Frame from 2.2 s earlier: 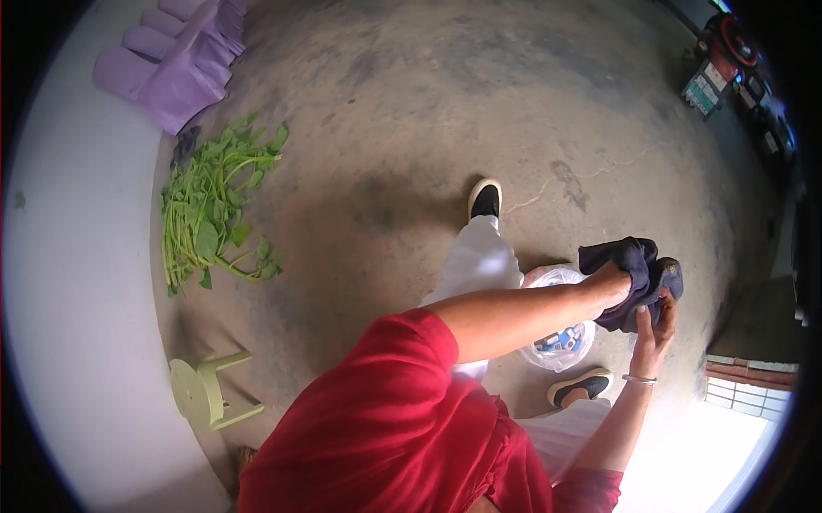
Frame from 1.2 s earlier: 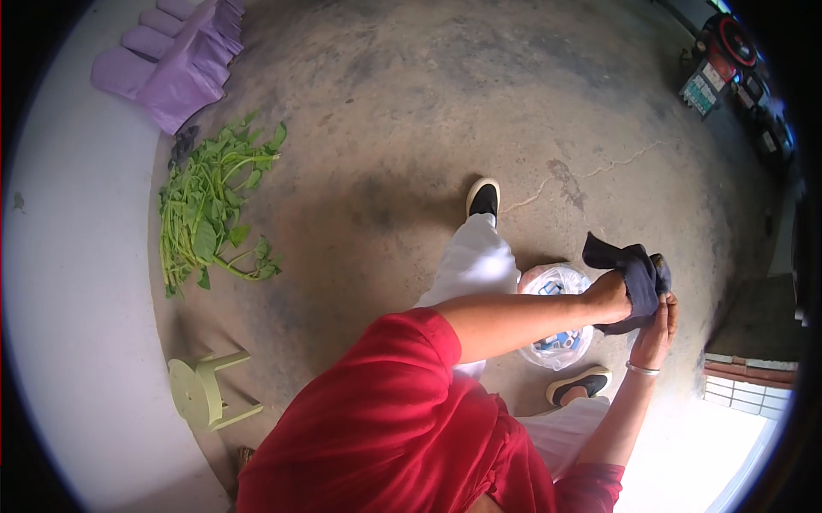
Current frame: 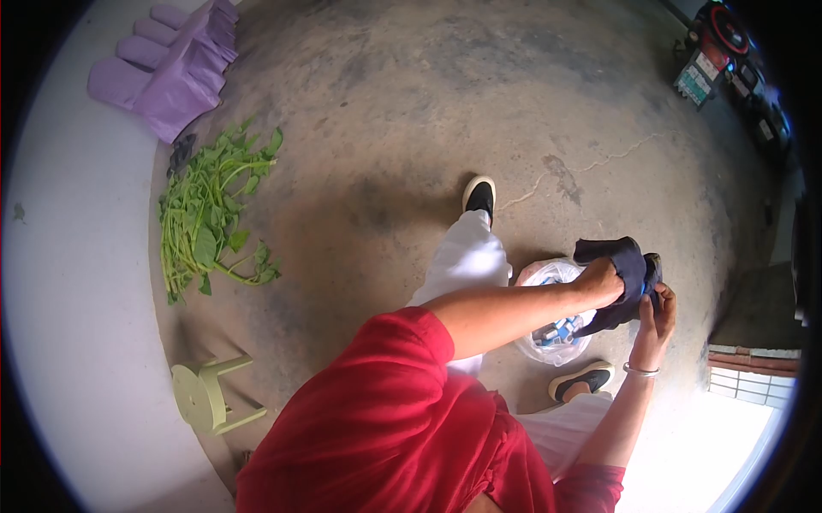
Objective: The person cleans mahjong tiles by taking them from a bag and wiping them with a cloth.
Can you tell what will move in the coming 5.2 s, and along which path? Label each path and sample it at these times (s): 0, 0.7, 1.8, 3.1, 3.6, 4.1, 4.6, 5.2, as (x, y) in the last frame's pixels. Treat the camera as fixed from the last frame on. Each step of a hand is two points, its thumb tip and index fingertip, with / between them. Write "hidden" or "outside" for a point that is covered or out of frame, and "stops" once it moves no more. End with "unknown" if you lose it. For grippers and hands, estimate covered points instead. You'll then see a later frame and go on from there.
dark navy cloth: (622, 277) (637, 269) (642, 282) (648, 285) (637, 283) (635, 285) (635, 291) (630, 293)
left hand: (626, 283)/(627, 280) (630, 264)/(635, 258) (654, 283)/(656, 276) (661, 292)/(666, 281) (648, 291)/(651, 282) (646, 295)/(650, 286) (639, 293)/(647, 275) (637, 301)/(639, 292)
right hand: (646, 299)/(654, 284) (669, 311)/(680, 283) (653, 310)/(663, 290) (658, 306)/(665, 290) (642, 314)/(654, 294) (640, 319)/(653, 295) (656, 313)/(660, 295) (659, 301)/(657, 291)

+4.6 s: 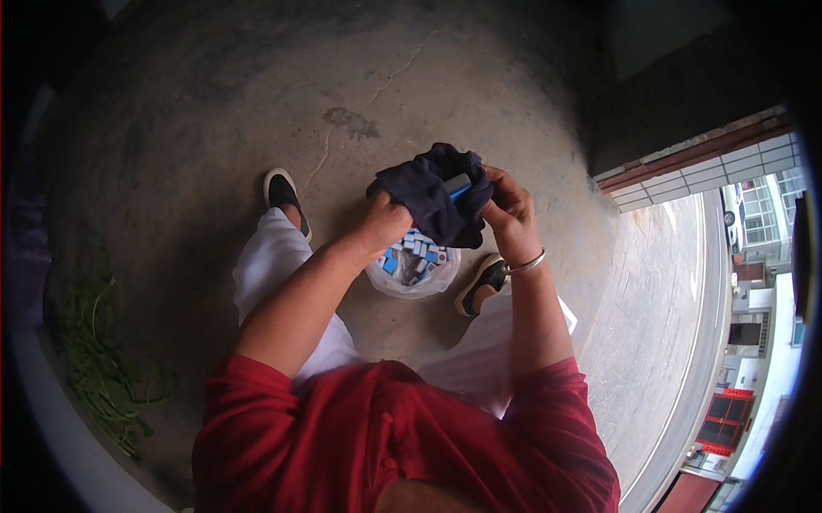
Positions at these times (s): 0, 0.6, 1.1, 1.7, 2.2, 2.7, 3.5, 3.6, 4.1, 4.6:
dark navy cloth: (434, 194) (431, 198) (424, 196) (425, 202) (421, 201) stops
blue and white mahjong tile: (457, 187) (454, 191) (450, 195) (454, 203) (450, 199) (448, 197) stops
left hand: (436, 194)/(442, 168) (442, 202)/(438, 193) (447, 204)/(435, 196) (434, 204)/(430, 192) (444, 203)/(437, 195) (439, 204)/(442, 183) (441, 209)/(433, 198) (441, 202)/(431, 194) (434, 200)/(436, 177) (445, 205)/(442, 192)
right hand: (474, 200)/(470, 178) (472, 185)/(465, 176) (467, 204)/(460, 186) (473, 204)/(461, 192) (464, 201)/(457, 193) (462, 202)/(453, 191) (460, 201)/(453, 193) (462, 202)/(453, 194) (460, 204)/(452, 191) (455, 211)/(448, 192)

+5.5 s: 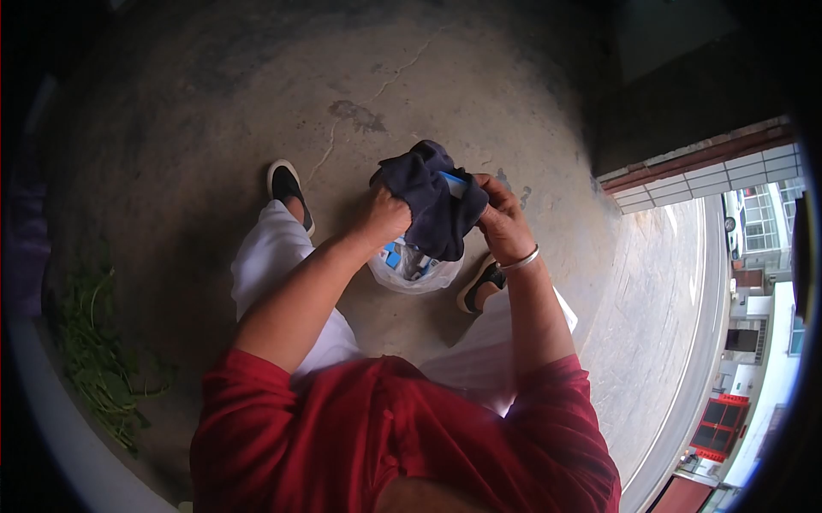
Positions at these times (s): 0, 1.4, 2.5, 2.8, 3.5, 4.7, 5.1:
blue and white mahjong tile: (452, 181) (455, 181) (456, 188) (450, 194) (447, 193) (450, 195) (453, 198)
right hand: (473, 199)/(464, 186) (476, 199)/(462, 187) (469, 204)/(461, 191) (459, 212)/(455, 189) (458, 217)/(455, 190) (452, 206)/(449, 186) (450, 213)/(453, 188)

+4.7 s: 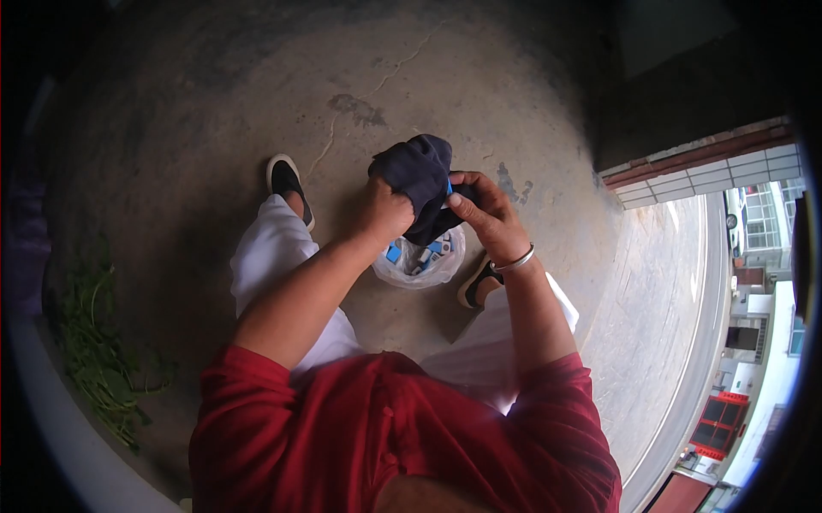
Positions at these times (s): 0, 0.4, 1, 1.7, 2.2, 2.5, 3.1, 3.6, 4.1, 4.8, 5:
dark navy cloth: (419, 183) (423, 187) (424, 184) (412, 164) (426, 175) (426, 174) (426, 174) (409, 166) (422, 186) (434, 169) (448, 165)
blue and white mahjong tile: (450, 190) (453, 193) (460, 199) (572, 241) hidden hidden hidden hidden hidden hidden hidden
left hand: (440, 180)/(442, 163) (446, 179)/(449, 170) (434, 150)/(443, 149) (415, 126)/(431, 125) (430, 137)/(441, 138) (433, 137)/(442, 139) (433, 139)/(446, 141) (405, 139)/(423, 144) (445, 192)/(438, 167) (454, 162)/(447, 150) (476, 163)/(471, 153)
right hand: (452, 200)/(449, 180) (450, 208)/(453, 182) (452, 215)/(455, 187) (577, 242)/(579, 235) (523, 318)/(524, 317) (523, 320)/(523, 319) (516, 209)/(513, 199) (403, 255)/(405, 250) (399, 265)/(402, 257) (434, 213)/(438, 201) (497, 158)/(501, 144)

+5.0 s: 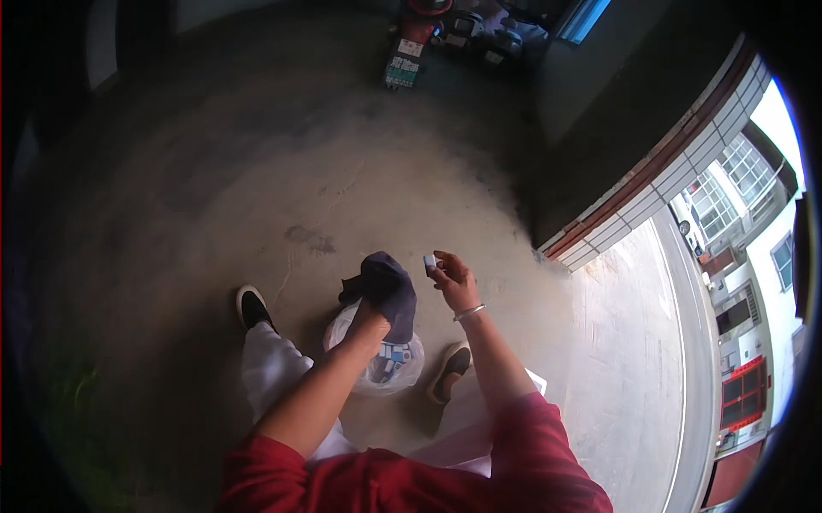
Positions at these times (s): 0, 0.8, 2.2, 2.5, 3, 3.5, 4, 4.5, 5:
dark navy cloth: (385, 291) (403, 320) (399, 327) (404, 316) (401, 321) (396, 328) (403, 327) (407, 328) (389, 359)
blue and white mahjong tile: (430, 263) (418, 287) (427, 295) (434, 288) (425, 293) (424, 303) (429, 302) (420, 306) (421, 338)
left hand: (406, 286)/(403, 278) (400, 282)/(418, 278) (400, 282)/(412, 283) (403, 284)/(416, 280) (402, 281)/(411, 281) (401, 287)/(401, 284) (403, 292)/(412, 287) (408, 290)/(421, 289) (396, 321)/(399, 321)
right hand: (427, 274)/(429, 261) (420, 302)/(421, 279) (425, 311)/(422, 286) (429, 305)/(429, 277) (424, 312)/(424, 284) (419, 316)/(420, 287) (428, 326)/(427, 293) (423, 319)/(425, 293) (411, 352)/(408, 330)

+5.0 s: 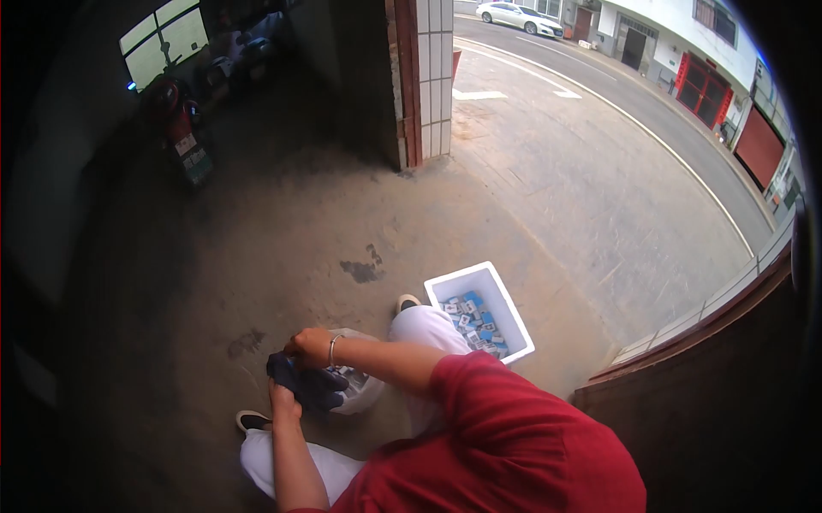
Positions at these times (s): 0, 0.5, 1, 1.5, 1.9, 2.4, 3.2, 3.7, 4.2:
dark navy cloth: (303, 382) (315, 401) (298, 370) (264, 356) (260, 366) (263, 369) (266, 370) (259, 365) (263, 371)
blue and white mahjong tile: (281, 359) (300, 378) (285, 340) (271, 345) (261, 349) stops
left hand: (275, 358)/(288, 352) (284, 377)/(295, 369) (272, 344)/(277, 337) (264, 342)/(270, 338) (245, 352)/(256, 346) (250, 352)/(258, 343) (260, 355)/(263, 350) (248, 354)/(257, 344) (245, 355)/(253, 345)
right hand: (300, 368)/(287, 356) (305, 390)/(294, 374) (291, 355)/(271, 334) (282, 353)/(269, 339) (270, 359)/(257, 343) (272, 361)/(258, 344) (275, 353)/(261, 342) stops

